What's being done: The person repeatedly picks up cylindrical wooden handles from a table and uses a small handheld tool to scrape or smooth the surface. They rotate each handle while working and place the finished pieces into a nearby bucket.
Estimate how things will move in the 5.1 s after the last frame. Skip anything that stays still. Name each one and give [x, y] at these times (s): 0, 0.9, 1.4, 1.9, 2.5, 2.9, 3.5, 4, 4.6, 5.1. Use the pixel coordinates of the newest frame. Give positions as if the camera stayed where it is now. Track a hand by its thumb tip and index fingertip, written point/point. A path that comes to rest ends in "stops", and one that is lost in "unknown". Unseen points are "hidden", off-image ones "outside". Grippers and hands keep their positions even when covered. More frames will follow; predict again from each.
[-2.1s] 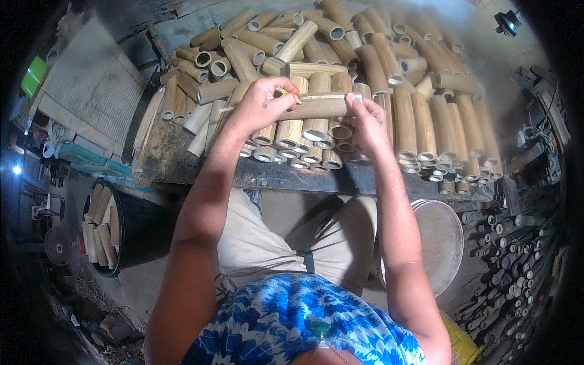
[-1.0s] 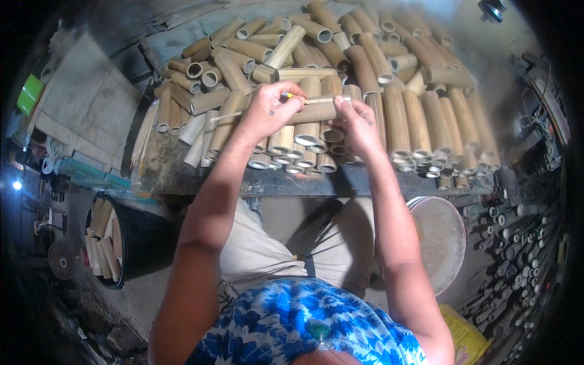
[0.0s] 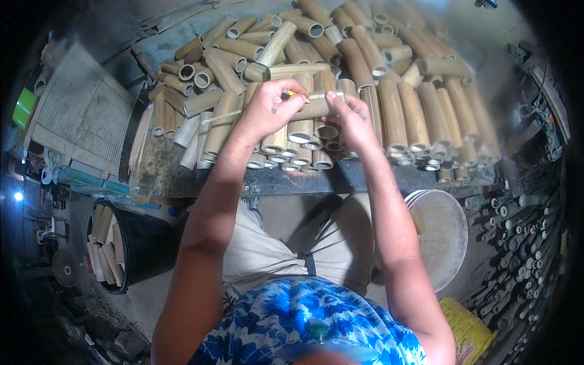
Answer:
thin bamboo measuring strip: [274, 105] [275, 105] [272, 103] [273, 71] [273, 103] stops
short yellow pencil: [295, 94] [303, 93] [240, 94] [233, 113] [235, 112] [232, 112] [235, 113] [234, 115] [268, 96] [268, 95]
left hand: [298, 100]/[302, 96] [310, 97]/[312, 94] [260, 90]/[259, 82] [252, 108]/[253, 109] [254, 111]/[249, 109] [253, 112]/[248, 110] [250, 113]/[246, 107] [250, 112]/[247, 106] [278, 99]/[282, 96] [276, 99]/[279, 98]

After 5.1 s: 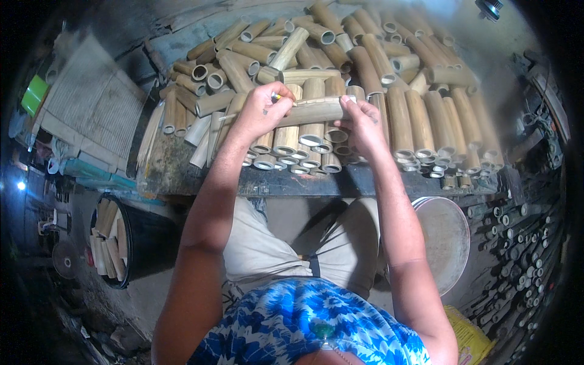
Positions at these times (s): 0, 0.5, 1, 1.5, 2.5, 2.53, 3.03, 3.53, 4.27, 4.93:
short yellow pencil: [281, 98] [307, 94] [309, 95] [242, 113] [245, 113] [245, 113] [244, 111] [244, 111] [250, 94] [273, 97]
left hand: [289, 102]/[292, 101] [315, 99]/[319, 98] [317, 100]/[319, 100] [258, 113]/[257, 105] [266, 112]/[258, 112] [265, 112]/[257, 113] [264, 112]/[254, 115] [264, 113]/[256, 114] [261, 96]/[265, 88] [283, 100]/[287, 102]

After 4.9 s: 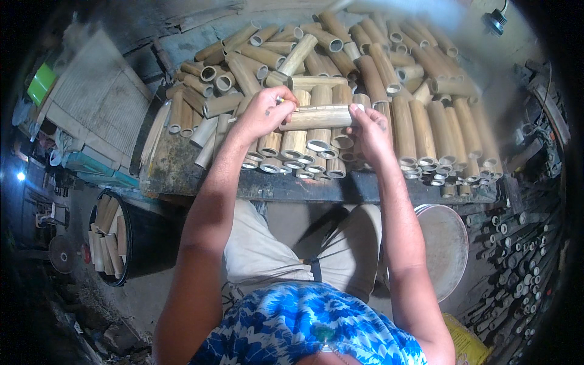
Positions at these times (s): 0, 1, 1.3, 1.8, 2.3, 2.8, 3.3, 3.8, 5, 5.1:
bamboo tube: [320, 117] [321, 118] [321, 118] [318, 117] [358, 142] [433, 269] [421, 244] [421, 244] hidden hidden
bamboo tube: [453, 87] [453, 87] [453, 87] [453, 87] [453, 87] [453, 87] [453, 87] [455, 88] [326, 120] [326, 118]
thin bamboo measuring strip: [297, 109] [296, 110] [295, 110] [292, 111] [288, 113] [255, 132] [210, 147] [197, 155] [292, 87] [291, 86]
short yellow pencil: [283, 101] [326, 99] [328, 100] [309, 85] [239, 138] [216, 172] [192, 190] [181, 197] [261, 126] [261, 124]
left hand: [292, 105]/[296, 107] [334, 104]/[337, 104] [334, 105]/[337, 105] [317, 89]/[320, 88] [254, 137]/[251, 131] [230, 167]/[228, 163] [198, 181]/[197, 178] [190, 184]/[188, 181] [276, 122]/[277, 118] [276, 121]/[278, 117]
right hand: [354, 106]/[349, 115] [351, 106]/[344, 111] [350, 107]/[344, 113] [350, 106]/[343, 112] [408, 143]/[399, 137] [447, 274]/[445, 275] [465, 133]/[468, 124] [437, 92]/[433, 81] [361, 110]/[354, 113] [356, 112]/[351, 114]

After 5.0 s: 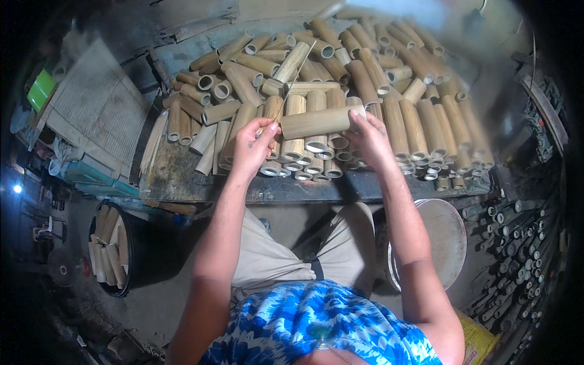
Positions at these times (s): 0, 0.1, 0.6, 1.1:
thin bamboo measuring strip: [288, 92] [288, 92] [297, 118] [296, 118]

